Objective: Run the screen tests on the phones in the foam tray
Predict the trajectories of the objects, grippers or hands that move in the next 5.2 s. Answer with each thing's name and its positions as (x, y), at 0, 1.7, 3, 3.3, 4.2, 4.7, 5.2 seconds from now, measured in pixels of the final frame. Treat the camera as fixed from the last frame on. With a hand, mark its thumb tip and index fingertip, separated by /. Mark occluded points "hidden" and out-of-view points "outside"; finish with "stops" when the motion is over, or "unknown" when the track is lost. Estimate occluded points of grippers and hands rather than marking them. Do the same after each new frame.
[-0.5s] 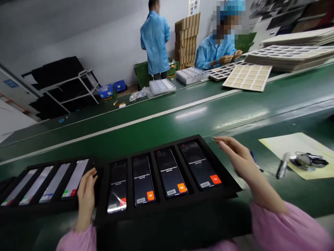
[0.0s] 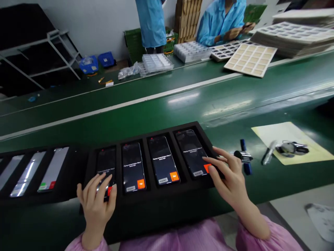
left hand: (113, 184)/(112, 175) (128, 203)/(126, 189) (96, 165)/(100, 156) (118, 156)/(123, 152) (96, 167)/(100, 159) (97, 167)/(101, 160) (122, 160)/(127, 156)
right hand: (211, 165)/(203, 159) (188, 175)/(172, 165) (190, 139)/(188, 132) (164, 148)/(163, 140) (186, 147)/(181, 141) (154, 154)/(153, 148) (154, 152)/(154, 149)

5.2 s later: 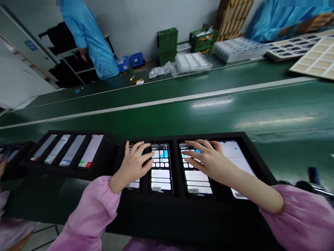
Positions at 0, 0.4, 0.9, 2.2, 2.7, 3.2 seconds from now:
black foam tray of phones: (178, 168) (178, 168) (178, 168) (178, 168) (178, 168) (175, 126)
smartphone: (196, 171) (196, 171) (199, 162) (191, 142) (198, 177) (198, 177)
left hand: (150, 158)/(155, 154) (150, 159)/(155, 155) (122, 155)/(127, 150) (124, 158)/(129, 153) (118, 195)/(114, 168) (131, 131)/(125, 127)
right hand: (187, 157)/(184, 154) (191, 141)/(195, 146) (202, 132)/(196, 131) (201, 126)/(196, 127) unknown

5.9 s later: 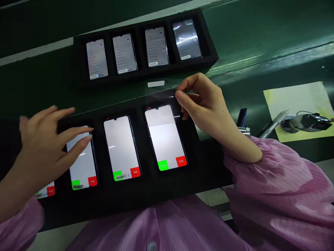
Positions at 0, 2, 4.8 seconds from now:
clear screen film with label: (162, 101) (187, 141) (187, 141)
clear screen film with label: (122, 149) (132, 154) (137, 145)
clear screen film with label: (82, 160) (82, 160) (99, 161)
left hand: (81, 138)/(84, 133) (68, 153)/(77, 146) (33, 178)/(31, 159)
right hand: (171, 91)/(179, 94) (141, 182)/(142, 185) (105, 192)/(111, 192)

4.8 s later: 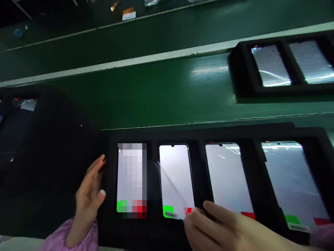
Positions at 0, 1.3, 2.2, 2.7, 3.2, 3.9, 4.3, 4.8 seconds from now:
clear screen film with label: (173, 185) (176, 155) (177, 177) stops
clear screen film with label: (131, 180) (131, 180) (130, 178) (106, 207) (115, 180) (135, 122) (135, 123) (135, 144)
left hand: (103, 184)/(104, 162) (119, 169)/(119, 169) (124, 162)/(127, 167) (84, 205)/(93, 209) (100, 165)/(103, 159) (114, 221)/(107, 204) (142, 215)/(121, 179) (154, 219)/(124, 174)
right hand: (191, 236)/(195, 237) (199, 169)/(204, 170) unknown

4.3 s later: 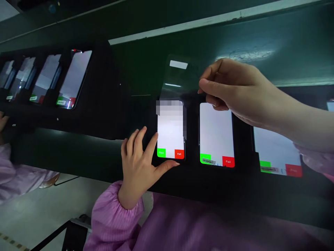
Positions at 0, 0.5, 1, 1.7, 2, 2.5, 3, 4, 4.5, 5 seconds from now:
clear screen film with label: (179, 80) (177, 101) (174, 130) stops
left hand: (179, 163)/(158, 134) (191, 167)/(161, 131) (181, 171)/(155, 137) (163, 107)/(151, 104) (161, 104)/(152, 105) (174, 130)/(163, 117) (189, 154)/(187, 135) (208, 131)/(200, 112) (165, 136)/(153, 119) (200, 160)/(200, 139)
right hand: (195, 83)/(200, 84) (195, 94)/(201, 96) (197, 151)/(182, 141) outside outside outside outside (320, 136)/(307, 116) outside unknown

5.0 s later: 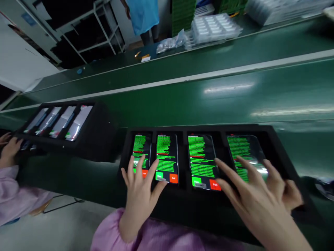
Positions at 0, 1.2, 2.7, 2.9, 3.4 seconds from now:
left hand: (159, 179)/(158, 162) (162, 165)/(161, 152) (135, 166)/(129, 155) (137, 166)/(132, 155) (136, 172)/(129, 160)

